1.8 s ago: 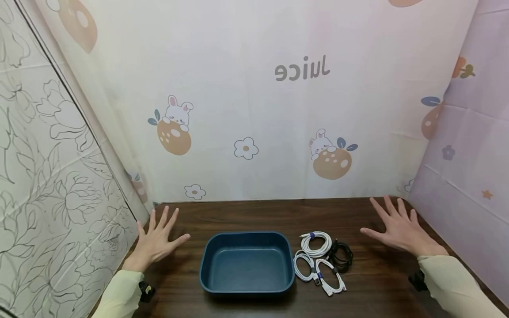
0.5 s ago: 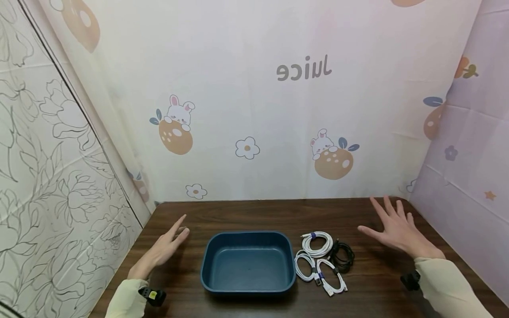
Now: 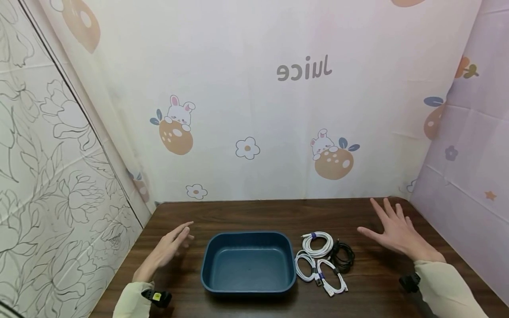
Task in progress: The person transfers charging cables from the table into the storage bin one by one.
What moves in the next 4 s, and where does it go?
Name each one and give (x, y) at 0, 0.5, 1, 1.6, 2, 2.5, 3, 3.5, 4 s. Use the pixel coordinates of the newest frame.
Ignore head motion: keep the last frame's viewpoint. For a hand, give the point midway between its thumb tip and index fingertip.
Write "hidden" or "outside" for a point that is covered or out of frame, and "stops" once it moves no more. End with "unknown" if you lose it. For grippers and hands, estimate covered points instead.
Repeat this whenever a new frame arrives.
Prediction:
left hand: (196, 227) (199, 230) (201, 238) (206, 240) (209, 241) (211, 243) (214, 247) stops

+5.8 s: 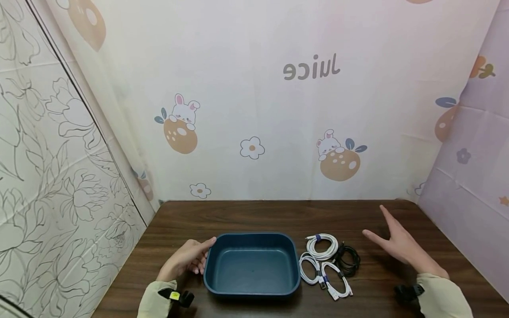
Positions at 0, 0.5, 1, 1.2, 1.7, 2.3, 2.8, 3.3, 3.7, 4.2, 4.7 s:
right hand: (384, 218) (381, 220) (373, 224) (372, 226) (365, 235) (360, 243) (358, 246) (359, 248) stops

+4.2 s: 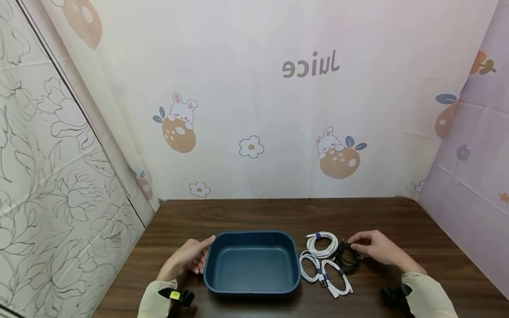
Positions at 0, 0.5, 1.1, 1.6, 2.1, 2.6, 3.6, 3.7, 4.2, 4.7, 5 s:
coiled black charging cable: (347, 257) (347, 257) (349, 256) (351, 254) (351, 251) (350, 247) (344, 243) (343, 242) (338, 239) (332, 237) (329, 236)
right hand: (359, 249) (360, 249) (362, 247) (364, 244) (364, 241) (362, 237) (356, 233) (356, 232) (351, 228) (345, 226) (341, 225)

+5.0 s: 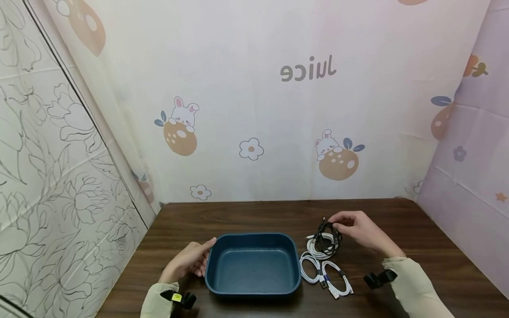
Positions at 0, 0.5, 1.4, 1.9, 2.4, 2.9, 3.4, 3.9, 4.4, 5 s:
coiled black charging cable: (328, 236) (322, 233) (312, 230) (303, 229) (293, 228) (285, 228) (277, 228) (268, 229) (263, 231) (255, 234)
right hand: (341, 225) (335, 222) (325, 219) (316, 218) (306, 217) (297, 218) (289, 217) (279, 218) (274, 220) (265, 221)

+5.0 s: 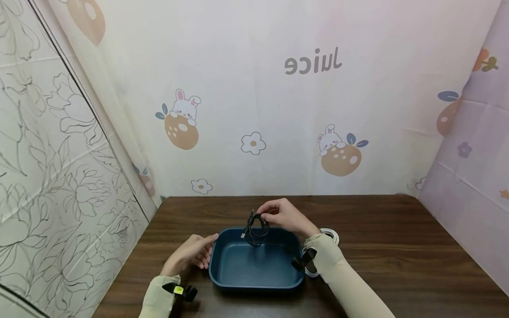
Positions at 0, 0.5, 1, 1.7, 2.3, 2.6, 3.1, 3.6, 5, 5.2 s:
coiled black charging cable: (256, 229) (251, 232) (248, 237) (241, 248) (238, 255) (235, 257) stops
right hand: (267, 217) (261, 220) (257, 223) (248, 235) (243, 243) (243, 245) (244, 245) (243, 249) (279, 216) (292, 212)

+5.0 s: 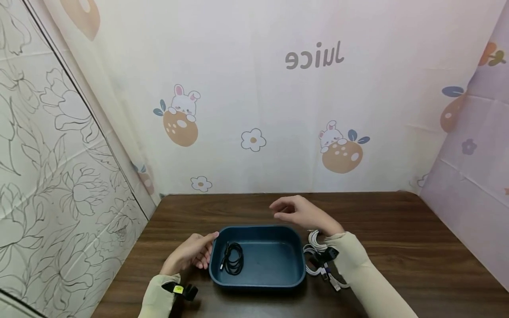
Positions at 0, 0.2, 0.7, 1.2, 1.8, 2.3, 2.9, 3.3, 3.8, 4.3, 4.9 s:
right hand: (280, 214) (292, 210) (315, 206) (334, 205) (352, 204) (346, 212) (339, 221) (336, 226) (337, 230) stops

